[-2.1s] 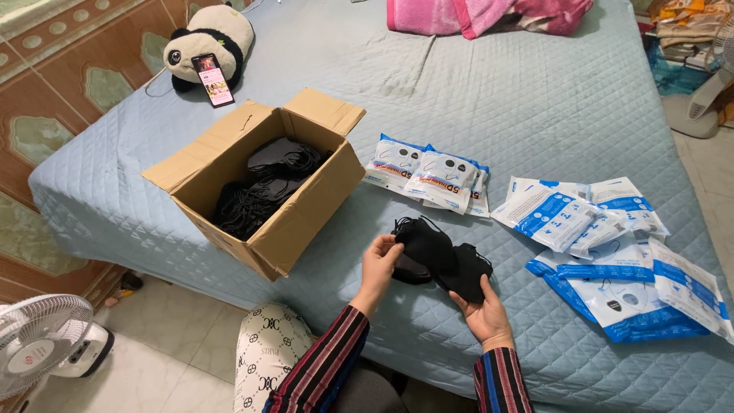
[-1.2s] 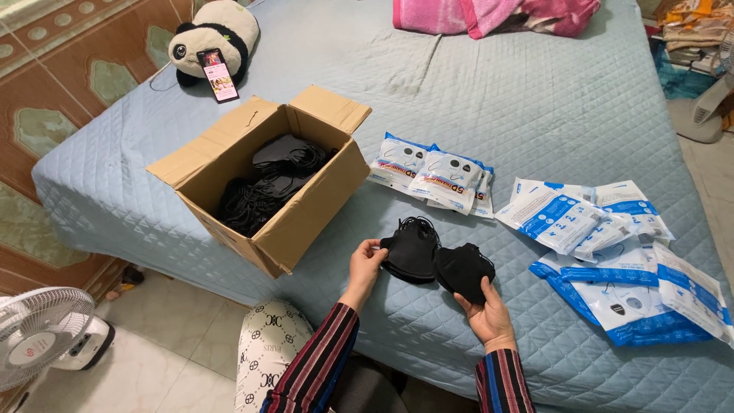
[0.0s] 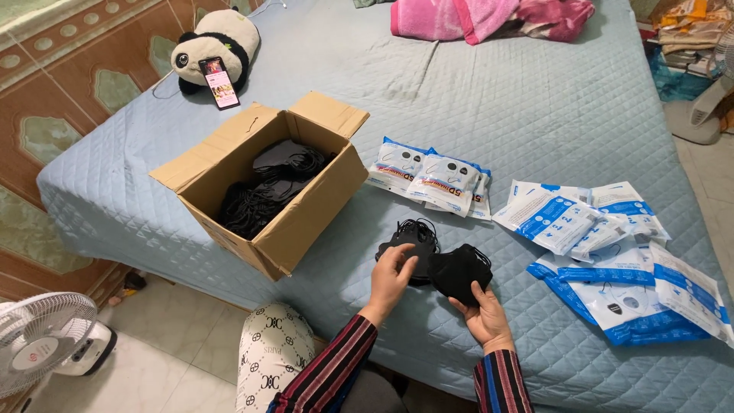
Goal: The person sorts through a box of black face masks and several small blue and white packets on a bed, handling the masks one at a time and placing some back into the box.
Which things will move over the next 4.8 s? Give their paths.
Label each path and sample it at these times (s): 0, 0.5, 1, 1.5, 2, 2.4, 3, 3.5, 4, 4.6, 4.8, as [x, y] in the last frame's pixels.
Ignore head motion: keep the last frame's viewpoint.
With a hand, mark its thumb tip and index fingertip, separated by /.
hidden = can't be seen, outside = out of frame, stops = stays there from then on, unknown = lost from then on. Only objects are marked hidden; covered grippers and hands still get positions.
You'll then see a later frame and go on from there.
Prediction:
black face mask: hidden hidden hidden [456, 265] [431, 244] [407, 247] [408, 252] hidden hidden hidden hidden
left hand: [414, 261]/[413, 249] [432, 272]/[437, 257] [429, 271]/[435, 255] [434, 278]/[435, 268] [408, 252]/[410, 244] [384, 255]/[385, 246] [388, 258]/[379, 238] [405, 256]/[405, 248] [433, 274]/[432, 254] [401, 253]/[403, 248] [389, 254]/[389, 243]

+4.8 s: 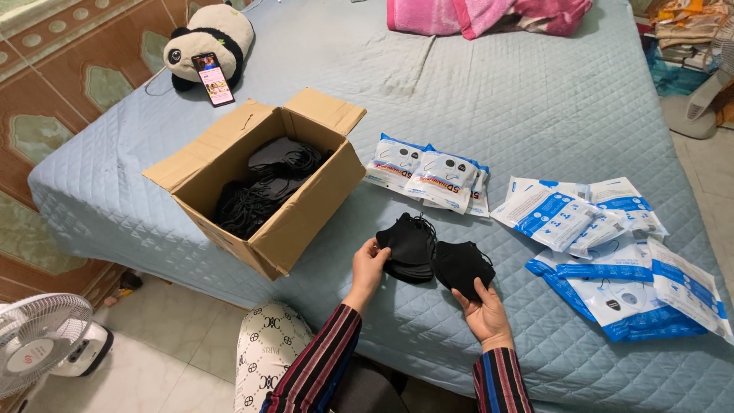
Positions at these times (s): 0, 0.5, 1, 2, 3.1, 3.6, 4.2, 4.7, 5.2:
black face mask: hidden hidden hidden hidden hidden [457, 264] [447, 254] [412, 231] [411, 246]
left hand: [387, 251]/[387, 241] [387, 257]/[383, 235] [370, 250]/[366, 238] [383, 255]/[369, 235] [426, 261]/[420, 242] [438, 274]/[438, 260] [419, 256]/[423, 250] [390, 239]/[391, 232] [390, 252]/[386, 241]

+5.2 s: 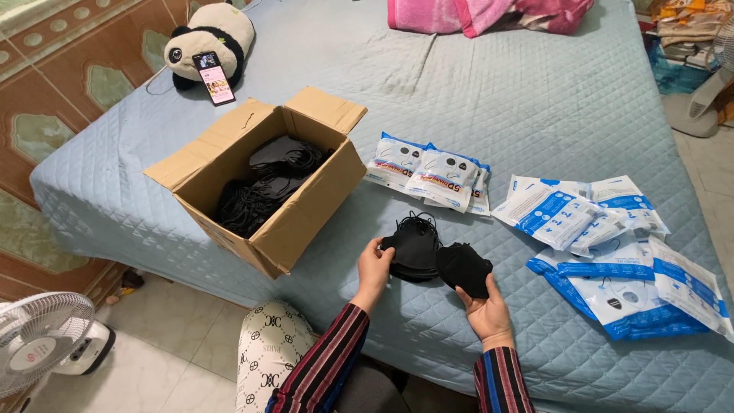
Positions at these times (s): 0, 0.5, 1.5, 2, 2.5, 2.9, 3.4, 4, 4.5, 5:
black face mask: hidden hidden [456, 259] [423, 233] [409, 237] [411, 244] hidden hidden hidden hidden
black face mask: hidden hidden hidden hidden hidden hidden hidden [455, 258] [455, 257] [408, 230]
left hand: [391, 251]/[386, 239] [407, 248]/[403, 235] [436, 270]/[439, 260] [405, 246]/[407, 236] [390, 250]/[387, 239] [391, 255]/[387, 238] [414, 252]/[407, 232] [440, 273]/[439, 257] [437, 268]/[441, 260] [395, 245]/[391, 231]

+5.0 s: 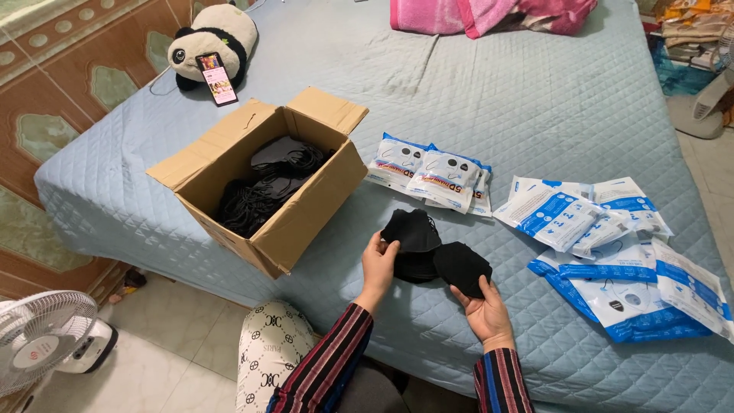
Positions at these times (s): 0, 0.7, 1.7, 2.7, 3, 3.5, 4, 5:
stack of black face masks: [414, 265] [414, 265] [414, 265] [414, 265] [414, 265] [414, 265] [414, 265] [405, 245]
black face mask: hidden hidden [455, 263] [410, 236] [410, 242] hidden hidden hidden
left hand: [396, 245]/[392, 231] [393, 257]/[381, 234] [444, 273]/[438, 257] [394, 251]/[386, 233] [392, 255]/[381, 235] [423, 260]/[420, 244] [435, 268]/[441, 258] [404, 253]/[387, 249]

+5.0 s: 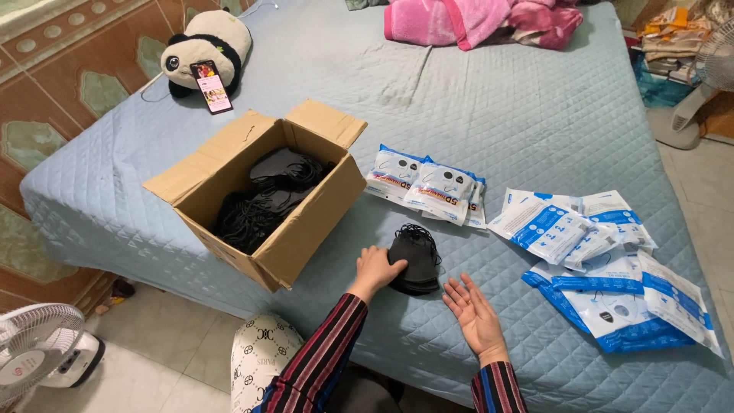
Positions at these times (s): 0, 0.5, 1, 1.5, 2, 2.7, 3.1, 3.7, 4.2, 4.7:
stack of black face masks: [414, 260] [395, 255] [394, 243] [406, 244] [396, 191] [365, 171] [388, 216] [396, 210] [382, 206] [379, 203]
blue and white mask packet: [541, 226] [541, 226] [541, 226] [541, 226] [541, 226] [541, 226] [541, 226] [541, 226] [541, 226] [512, 237]
left hand: [404, 263]/[386, 259] [412, 279]/[397, 271] [407, 279]/[409, 240] [412, 275]/[390, 227] [402, 267]/[404, 243] [383, 247]/[379, 227] [408, 278]/[409, 262] [401, 278]/[414, 263] [376, 266]/[383, 260] [375, 264]/[380, 257]
right hand: [474, 289]/[461, 275] [447, 286]/[444, 273] [430, 293]/[435, 268] [432, 286]/[432, 277] [447, 288]/[472, 264] [419, 274]/[444, 245] [424, 270]/[424, 252] [421, 265]/[413, 255] [491, 246]/[490, 240] [519, 268]/[510, 259]

